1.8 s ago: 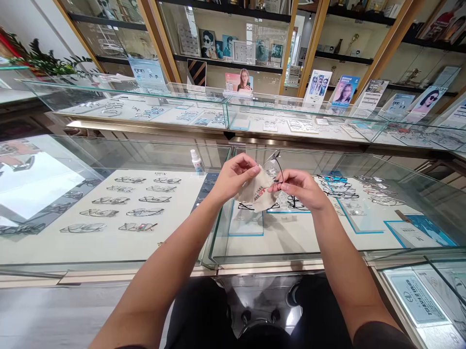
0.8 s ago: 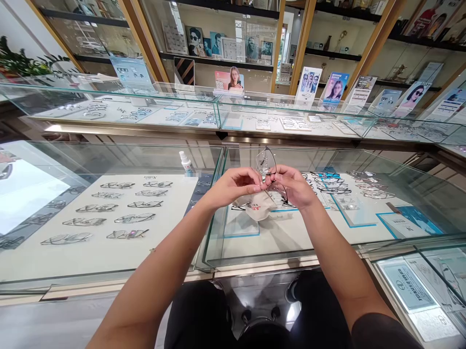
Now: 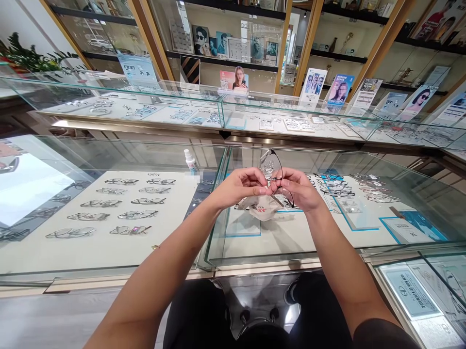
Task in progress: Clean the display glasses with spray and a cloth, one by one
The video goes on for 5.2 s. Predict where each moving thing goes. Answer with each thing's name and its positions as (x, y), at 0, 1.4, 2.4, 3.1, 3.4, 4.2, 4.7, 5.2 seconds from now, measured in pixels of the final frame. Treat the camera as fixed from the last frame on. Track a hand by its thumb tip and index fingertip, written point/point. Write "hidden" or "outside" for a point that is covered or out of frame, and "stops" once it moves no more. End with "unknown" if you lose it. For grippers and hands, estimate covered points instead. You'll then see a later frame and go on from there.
beige cleaning cloth: (263, 207) (277, 194) (271, 189) (266, 181) (270, 182) (264, 178) (251, 162) (251, 164)
thin black-framed glasses with tag: (271, 177) (286, 167) (297, 158) (297, 159) (302, 155) (296, 159) (267, 175) (267, 175)
left hand: (268, 193)/(262, 187) (273, 189)/(272, 179) (267, 182)/(250, 185) (258, 169)/(250, 174) (263, 185)/(258, 178) (256, 173)/(260, 171) (243, 172)/(242, 163) (252, 176)/(253, 160)
right hand: (280, 184)/(278, 183) (288, 173)/(287, 174) (299, 159)/(297, 164) (298, 159)/(296, 164) (303, 155)/(301, 160) (297, 156)/(295, 161) (269, 178)/(270, 181) (270, 175)/(270, 180)

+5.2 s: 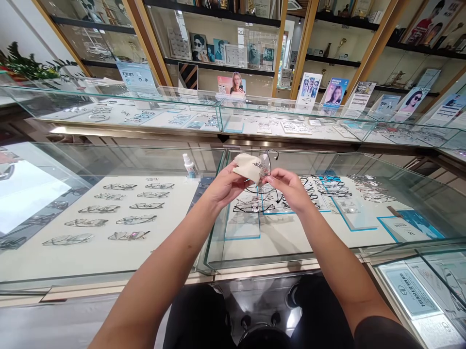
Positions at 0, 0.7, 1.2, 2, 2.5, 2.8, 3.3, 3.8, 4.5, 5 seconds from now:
thin black-framed glasses with tag: (264, 177) (261, 179) (260, 180) (259, 183) (258, 184) (259, 185) (257, 185) (256, 185) (255, 184) (268, 171)
left hand: (250, 179)/(251, 163) (254, 171)/(247, 162) (253, 165)/(246, 167) (263, 174)/(256, 170) (259, 168)/(256, 172) (255, 167)/(258, 173) (251, 164)/(255, 173) (253, 166)/(256, 173) (257, 168)/(254, 174) (243, 156)/(252, 162)
right hand: (267, 178)/(267, 182) (259, 184)/(262, 189) (255, 186)/(260, 190) (257, 182)/(259, 189) (254, 186)/(252, 188) (259, 183)/(256, 186) (256, 186)/(254, 187) (256, 186)/(253, 187) (253, 189)/(249, 190) (274, 172)/(270, 173)

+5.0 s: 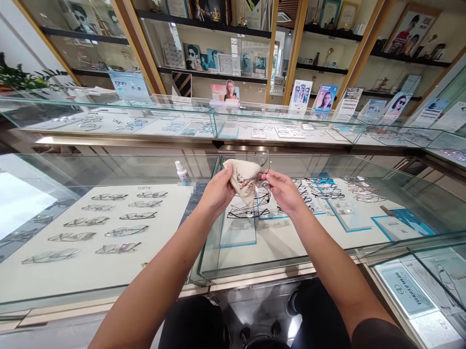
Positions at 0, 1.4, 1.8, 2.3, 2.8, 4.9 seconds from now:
beige cleaning cloth: (244, 179) (249, 192) (252, 187) (248, 187) (258, 190) (223, 213)
thin black-framed glasses with tag: (261, 175) (257, 175) (255, 171) (257, 174) (261, 174) (243, 185)
left hand: (236, 162)/(245, 167) (259, 180)/(260, 187) (259, 182)/(258, 185) (256, 178)/(257, 179) (265, 192)/(268, 185) (243, 188)/(245, 196)
right hand: (266, 176)/(263, 177) (257, 181)/(255, 180) (261, 184)/(249, 176) (258, 183)/(255, 182) (263, 175)/(263, 179) (260, 185)/(252, 188)

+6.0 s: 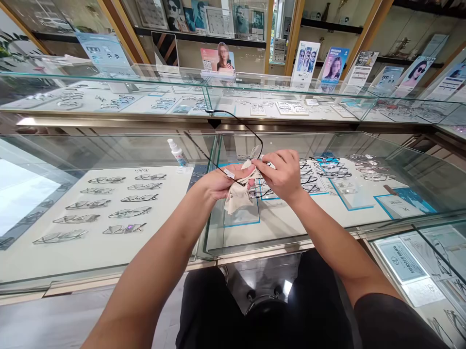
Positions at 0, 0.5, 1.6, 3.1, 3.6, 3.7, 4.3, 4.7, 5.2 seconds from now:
beige cleaning cloth: hidden (237, 192) hidden (236, 184) (234, 173) (229, 175) (208, 183) (195, 189) (195, 189)
thin black-framed glasses with tag: (246, 162) (245, 164) (249, 162) (232, 177) (240, 176) (252, 150) (272, 135) (260, 149) (254, 154)
right hand: (258, 164)/(251, 164) (258, 164)/(252, 164) (260, 167)/(252, 167) (245, 183)/(237, 185) (255, 175)/(245, 174) (263, 165)/(257, 164) (282, 146)/(280, 150) (271, 154)/(270, 159) (269, 158)/(267, 163)

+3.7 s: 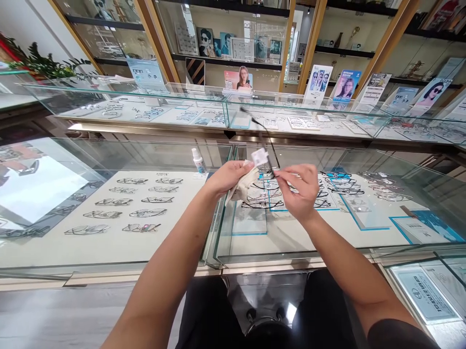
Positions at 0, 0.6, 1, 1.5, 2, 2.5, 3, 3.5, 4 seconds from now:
beige cleaning cloth: (245, 183) (227, 190) (215, 195) stops
thin black-framed glasses with tag: (268, 162) (287, 149) (275, 161) (269, 166) (267, 157) stops
left hand: (258, 164)/(251, 176) (242, 166)/(236, 157) (273, 178)/(260, 148) (272, 176)/(260, 157) (258, 162)/(240, 148) stops
right hand: (277, 176)/(272, 175) (296, 159)/(294, 163) (285, 167)/(283, 171) (283, 170)/(281, 175) (280, 167)/(293, 150) (282, 165)/(291, 150) (282, 166)/(291, 151) (284, 166)/(296, 150) (283, 166)/(292, 150)

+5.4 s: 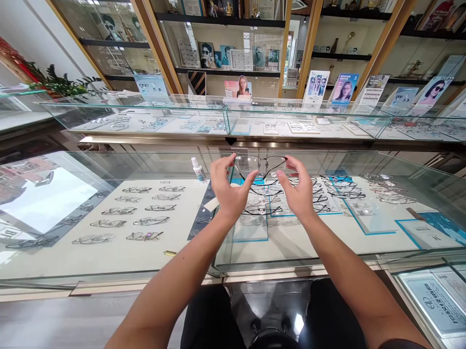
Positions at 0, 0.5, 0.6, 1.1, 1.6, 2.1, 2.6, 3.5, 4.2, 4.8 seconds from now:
left hand: (257, 170)/(236, 156) (258, 171)/(239, 155) (257, 171)/(238, 155) (260, 174)/(242, 156) (260, 173)/(242, 155) (260, 174)/(243, 154) (261, 172)/(243, 154) (263, 180)/(256, 159) (265, 180)/(261, 160) (264, 183)/(261, 160)
right hand: (278, 172)/(284, 157) (280, 173)/(289, 155) (280, 174)/(289, 155) (292, 165)/(290, 156) (293, 164)/(283, 159) (293, 164)/(282, 160) (293, 165)/(281, 161) (276, 175)/(274, 178) (274, 176)/(272, 178) (270, 179)/(270, 181)

